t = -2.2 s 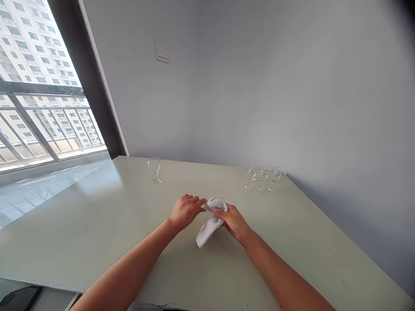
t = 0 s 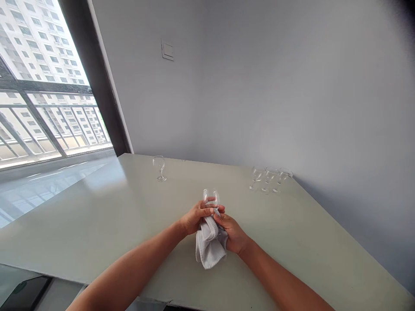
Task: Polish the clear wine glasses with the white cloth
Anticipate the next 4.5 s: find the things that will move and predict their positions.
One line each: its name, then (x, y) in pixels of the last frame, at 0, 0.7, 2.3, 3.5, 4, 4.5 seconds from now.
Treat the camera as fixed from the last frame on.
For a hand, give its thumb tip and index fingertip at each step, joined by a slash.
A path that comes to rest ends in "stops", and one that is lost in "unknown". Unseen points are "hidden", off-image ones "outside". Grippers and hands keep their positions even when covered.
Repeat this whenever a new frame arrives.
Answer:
white cloth: (211, 244) (219, 209) (219, 244) (213, 242) (225, 230) (218, 218)
clear wine glass: (211, 203) (202, 196) (241, 176) stops
clear wine glass: (160, 168) (160, 168) (160, 168) (158, 170) (178, 171) (211, 199)
left hand: (214, 210)/(216, 199) (204, 194)/(208, 202) (219, 228)/(220, 216) (163, 175)/(154, 174) (182, 177)/(176, 173) (205, 204)/(207, 188)
right hand: (216, 210)/(209, 215) (220, 219)/(209, 210) (237, 183)/(238, 189) (222, 231)/(217, 235) (236, 201)/(232, 204) (236, 204)/(228, 203)

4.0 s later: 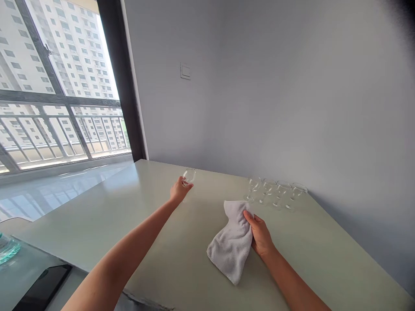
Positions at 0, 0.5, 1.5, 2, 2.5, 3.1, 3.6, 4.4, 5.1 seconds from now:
white cloth: (232, 243) (225, 229) (224, 240) (229, 241) (224, 243) (240, 214) (245, 247) (217, 232) (232, 259)
clear wine glass: (188, 179) (219, 209) (228, 220) (227, 218) (227, 224) (214, 203) (232, 231) (236, 215) (221, 217)
left hand: (192, 185)/(186, 180) (213, 213)/(216, 197) (217, 222)/(219, 218) (219, 219)/(220, 215) (217, 230)/(214, 232) (209, 209)/(207, 209) (226, 235)/(222, 232) (231, 231)/(229, 211) (225, 229)/(226, 214)
right hand: (244, 213)/(240, 216) (244, 216)/(236, 214) (231, 239)/(230, 240) (236, 225)/(234, 228) (230, 243)/(223, 241) (239, 228)/(233, 210) (237, 220)/(233, 227) (229, 222)/(222, 220) (223, 234)/(223, 239)

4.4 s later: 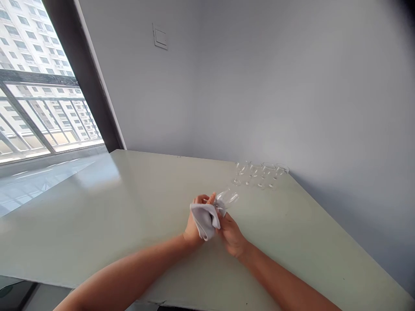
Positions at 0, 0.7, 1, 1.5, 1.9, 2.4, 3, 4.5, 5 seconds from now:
white cloth: (206, 219) (222, 244) (209, 235) (209, 235) (202, 245) (207, 241) (207, 241) (215, 207) (215, 228)
clear wine glass: (224, 201) (209, 205) (201, 200) (202, 197) (194, 189) (199, 192) (224, 173) stops
left hand: (220, 217)/(217, 197) (214, 216)/(215, 200) (209, 204)/(203, 196) (206, 202)/(204, 195) (200, 193)/(197, 183) (206, 200)/(199, 184) (211, 208)/(203, 192) (205, 206)/(208, 204) (228, 239)/(227, 216)
right hand: (218, 209)/(210, 207) (212, 221)/(212, 226) (210, 222)/(209, 217) (210, 224)/(211, 221) (204, 235)/(204, 222) (201, 206)/(203, 211) (222, 180)/(222, 184) (228, 213)/(222, 207) (238, 206)/(245, 218)

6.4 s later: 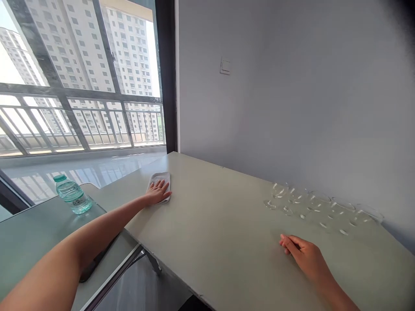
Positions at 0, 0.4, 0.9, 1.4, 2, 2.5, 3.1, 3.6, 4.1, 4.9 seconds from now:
white cloth: (160, 187) (204, 229) (250, 233) outside (276, 256) (284, 265) stops
clear wine glass: (294, 201) (294, 201) (294, 201) (294, 201) (294, 201) (294, 201) (294, 201) (294, 201) (294, 201) (245, 187)
clear wine glass: (276, 195) (276, 195) (276, 195) (276, 195) (276, 195) (276, 195) (241, 180) (204, 170) stops
left hand: (171, 192)/(168, 184) (212, 244)/(217, 223) (217, 204)/(220, 203) (217, 205)/(221, 205) (224, 210)/(226, 213) (270, 202)/(265, 191) (241, 183)/(239, 183) (204, 174)/(201, 171) (265, 201)/(265, 194) (246, 186)/(244, 185)
right hand: (282, 238)/(284, 250) (267, 227)/(264, 238) (241, 251)/(243, 229) outside (262, 240)/(266, 252) (269, 238)/(271, 247) (271, 238)/(275, 251) (270, 238)/(276, 251) (269, 238)/(271, 246) (269, 238)/(271, 247)

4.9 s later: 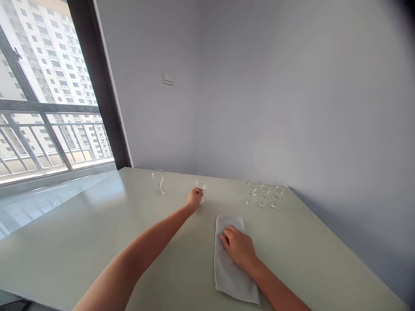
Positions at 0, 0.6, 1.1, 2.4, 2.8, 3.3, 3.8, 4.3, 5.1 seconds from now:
clear wine glass: (200, 191) (155, 189) stops
clear wine glass: (251, 193) (251, 193) (251, 193) (170, 207) (170, 208) (149, 202) (145, 199) stops
clear wine glass: (265, 194) (265, 194) (265, 194) (265, 194) (262, 195) (259, 200) (251, 193) (181, 216) (134, 207)
left hand: (203, 190)/(202, 189) (159, 194)/(157, 191) (168, 214)/(168, 206) (176, 213)/(174, 217) (175, 213)/(174, 215) (154, 206)/(154, 202) (144, 208)/(142, 200) (191, 225)/(195, 227) (145, 211)/(146, 218)

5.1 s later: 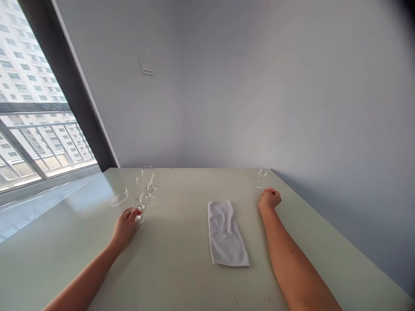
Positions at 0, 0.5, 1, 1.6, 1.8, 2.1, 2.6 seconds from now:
clear wine glass: (262, 178) (262, 178) (261, 178) (161, 226) (132, 231) (122, 224) (121, 224)
left hand: (138, 208)/(141, 215) (138, 212)/(136, 209) (112, 221)/(105, 218) (178, 234)/(179, 234) (146, 232)/(143, 236) (135, 229)/(133, 232) (122, 235)/(120, 225)
right hand: (268, 190)/(268, 188) (256, 185)/(261, 179) (252, 183)/(252, 182) (176, 237)/(173, 219) (203, 227)/(199, 224) (220, 227)/(216, 225) (220, 229)/(217, 220)

